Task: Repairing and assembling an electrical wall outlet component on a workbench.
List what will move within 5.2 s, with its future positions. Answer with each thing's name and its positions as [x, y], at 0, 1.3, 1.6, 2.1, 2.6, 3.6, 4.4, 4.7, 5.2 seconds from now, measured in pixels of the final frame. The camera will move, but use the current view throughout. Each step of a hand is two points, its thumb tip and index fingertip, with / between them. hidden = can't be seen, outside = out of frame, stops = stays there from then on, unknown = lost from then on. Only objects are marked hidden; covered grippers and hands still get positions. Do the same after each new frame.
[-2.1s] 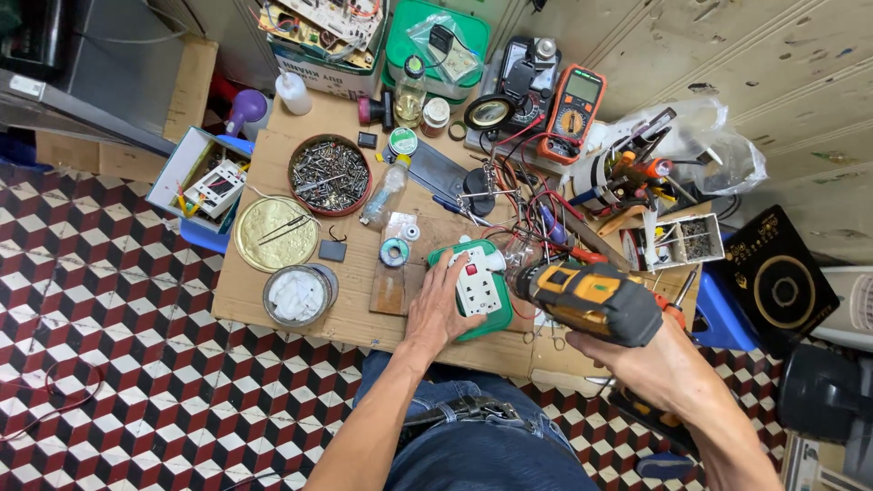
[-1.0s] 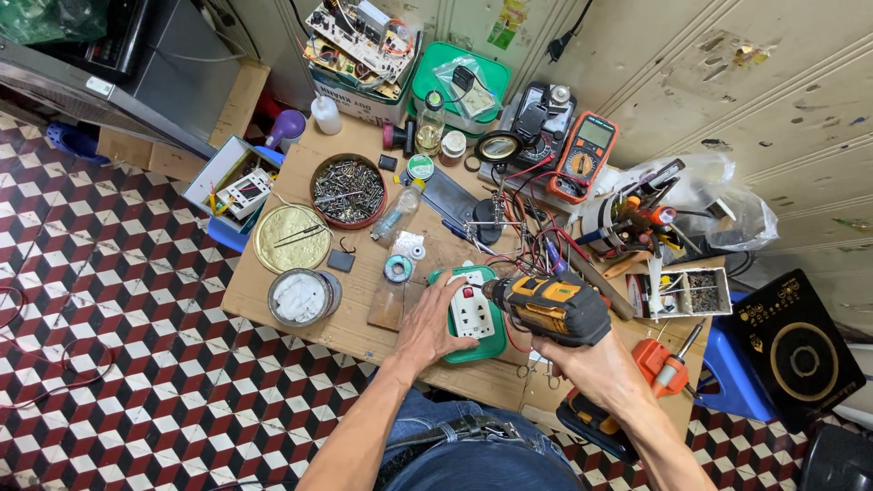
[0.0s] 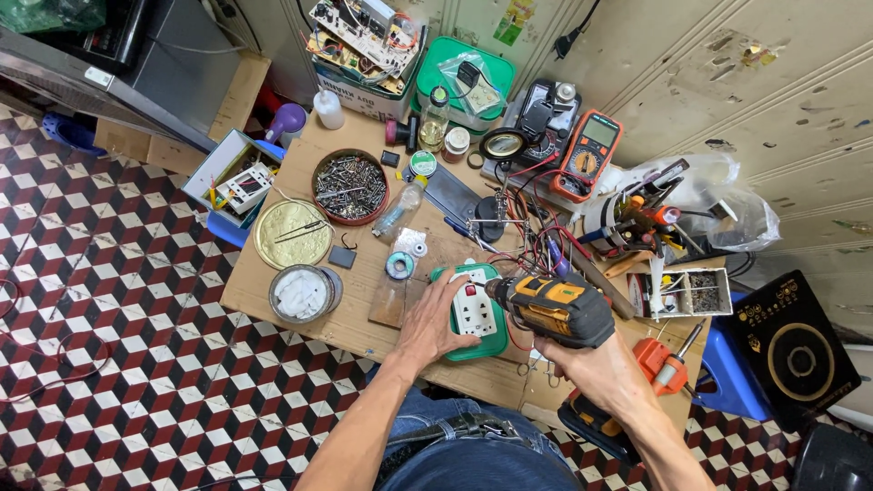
orange and black cordless drill: [559, 312] [556, 310] [558, 312] [551, 309] [553, 309] [541, 307] [525, 287] stops
right hand: [536, 343]/[537, 317] [534, 341]/[533, 318] [533, 343]/[536, 324] [533, 342]/[534, 325] [530, 338]/[530, 311] [530, 338]/[531, 317] [509, 320]/[520, 291] [508, 323]/[522, 300] [512, 318]/[520, 301]

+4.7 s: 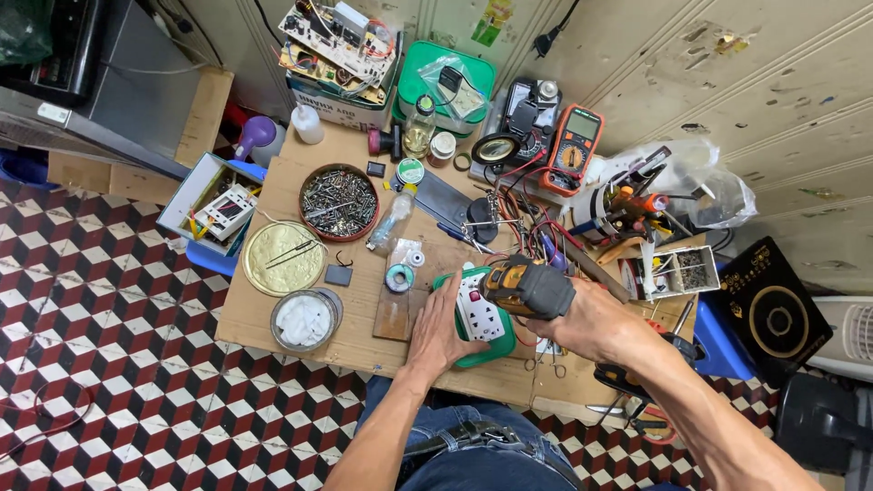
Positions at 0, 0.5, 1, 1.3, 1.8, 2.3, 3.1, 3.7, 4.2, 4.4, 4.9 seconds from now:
left hand: [486, 352]/[456, 269] [485, 350]/[455, 269] [485, 350]/[456, 269] [485, 350]/[457, 268] [486, 352]/[457, 271] [462, 299]/[446, 285] stops
right hand: [522, 326]/[531, 301] [525, 321]/[529, 302] [527, 321]/[537, 302] [538, 319]/[546, 306] [533, 321]/[545, 307] [530, 330]/[525, 292] [532, 327]/[533, 301] [535, 325]/[537, 296] [531, 320]/[537, 290] [533, 316]/[532, 284] [527, 309]/[526, 273]

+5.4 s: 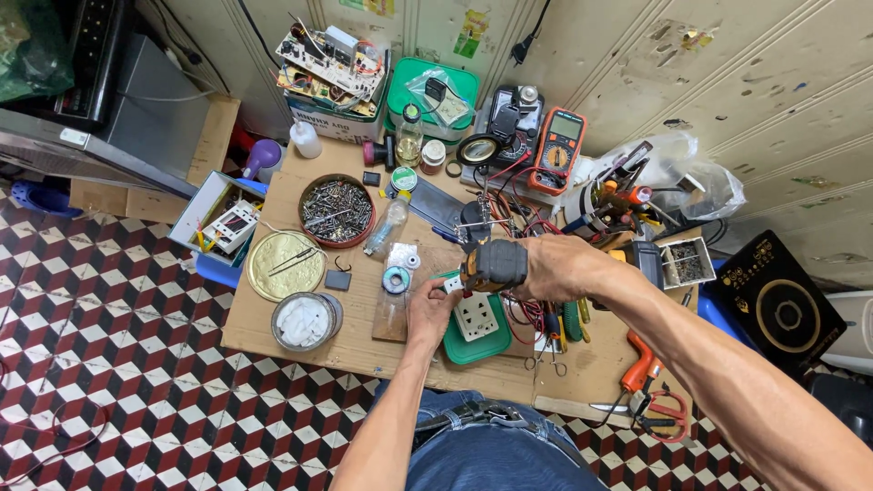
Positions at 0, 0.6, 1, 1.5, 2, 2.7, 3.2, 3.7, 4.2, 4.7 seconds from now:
orange and black cordless drill: [501, 265] [506, 266] [504, 272] [673, 370] [636, 367] [614, 353] [620, 344] stops
white outlet box with light bulb: [472, 310] [472, 308] [474, 310] [486, 301] [498, 309] [519, 308] [512, 276] [497, 284] [478, 291] [491, 291]
left hand: [461, 294]/[448, 283] [462, 293]/[448, 282] [464, 294]/[449, 280] [495, 332]/[474, 263] [516, 334]/[473, 271] [486, 300]/[516, 292] [538, 313]/[481, 242] [482, 294]/[476, 256] [466, 298]/[459, 274] [476, 297]/[471, 266]
right hand: [518, 295]/[508, 264] [518, 288]/[499, 254] [532, 286]/[483, 246] [627, 376]/[632, 364] [615, 365]/[616, 354] [609, 378]/[614, 379] [515, 301]/[520, 266] [515, 298]/[511, 270] [492, 299]/[505, 271] [507, 300]/[519, 274]

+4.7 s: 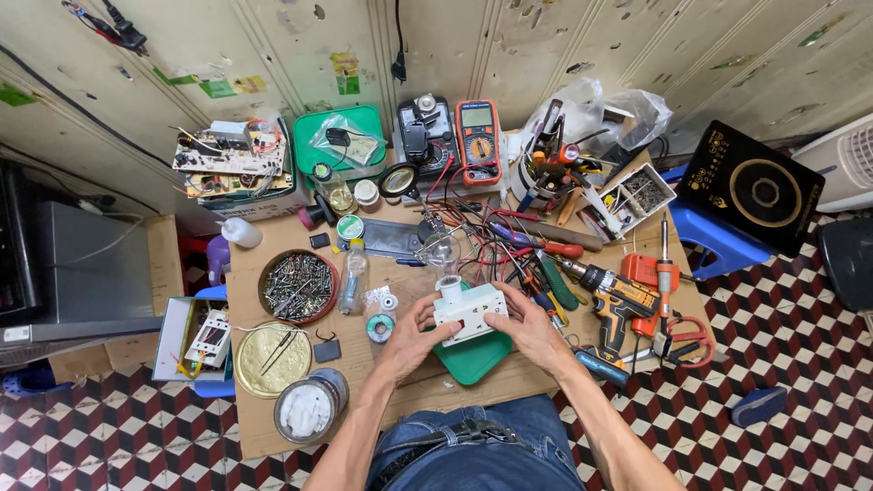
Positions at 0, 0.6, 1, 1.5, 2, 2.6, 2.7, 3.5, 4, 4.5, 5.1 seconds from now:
white outlet box with light bulb: [471, 314] [454, 287] [445, 281] [449, 271] [469, 272] [495, 286] [497, 287] [474, 335] stops
green-lidded plastic container: [471, 345] [471, 345] [471, 345] [471, 345] [471, 345] [471, 345] [471, 345] [471, 345] [471, 345] [485, 327] [482, 325]
left hand: [457, 328]/[445, 295] [422, 284]/[420, 264] [411, 279]/[407, 258] [416, 275]/[410, 248] [455, 287]/[439, 250] [522, 308]/[489, 253] [524, 311]/[490, 252] [466, 309]/[463, 301] [462, 298]/[447, 284] [460, 316]/[433, 303] [454, 329]/[436, 305]
right hand: [487, 318]/[492, 284] [488, 287]/[482, 263] [483, 283]/[478, 254] [488, 274]/[481, 246] [507, 276]/[496, 248] [528, 271]/[508, 256] [529, 270]/[506, 259] [500, 354]/[494, 361] [514, 353]/[513, 357] [500, 333]/[515, 317] [492, 337]/[514, 298]

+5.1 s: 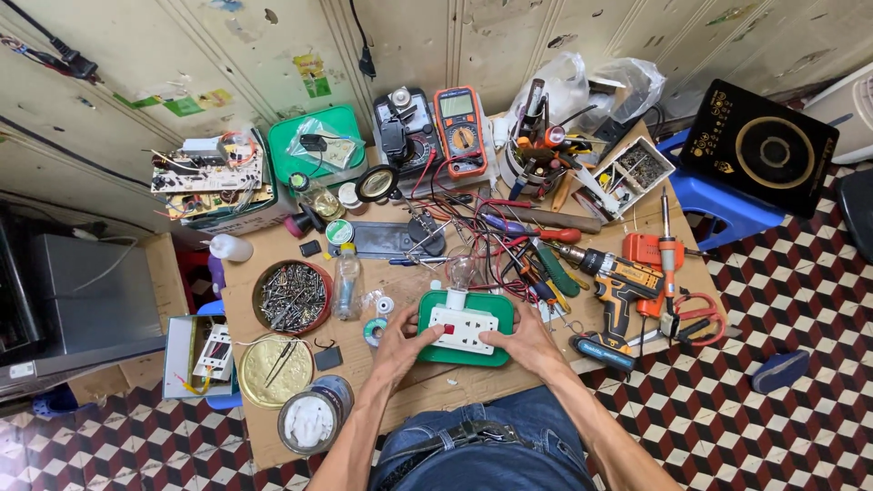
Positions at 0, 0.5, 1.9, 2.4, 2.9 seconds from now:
white outlet box with light bulb: [462, 329] [459, 321] [447, 373] [447, 369] [440, 356]
left hand: [441, 332]/[423, 308] [439, 322]/[419, 303] [433, 382]/[423, 367] [425, 384]/[419, 378] [413, 351]/[415, 353]
right hand: [479, 337]/[501, 294] [477, 330]/[501, 294] [463, 388]/[452, 343] [462, 388]/[460, 364] [442, 363]/[441, 336]

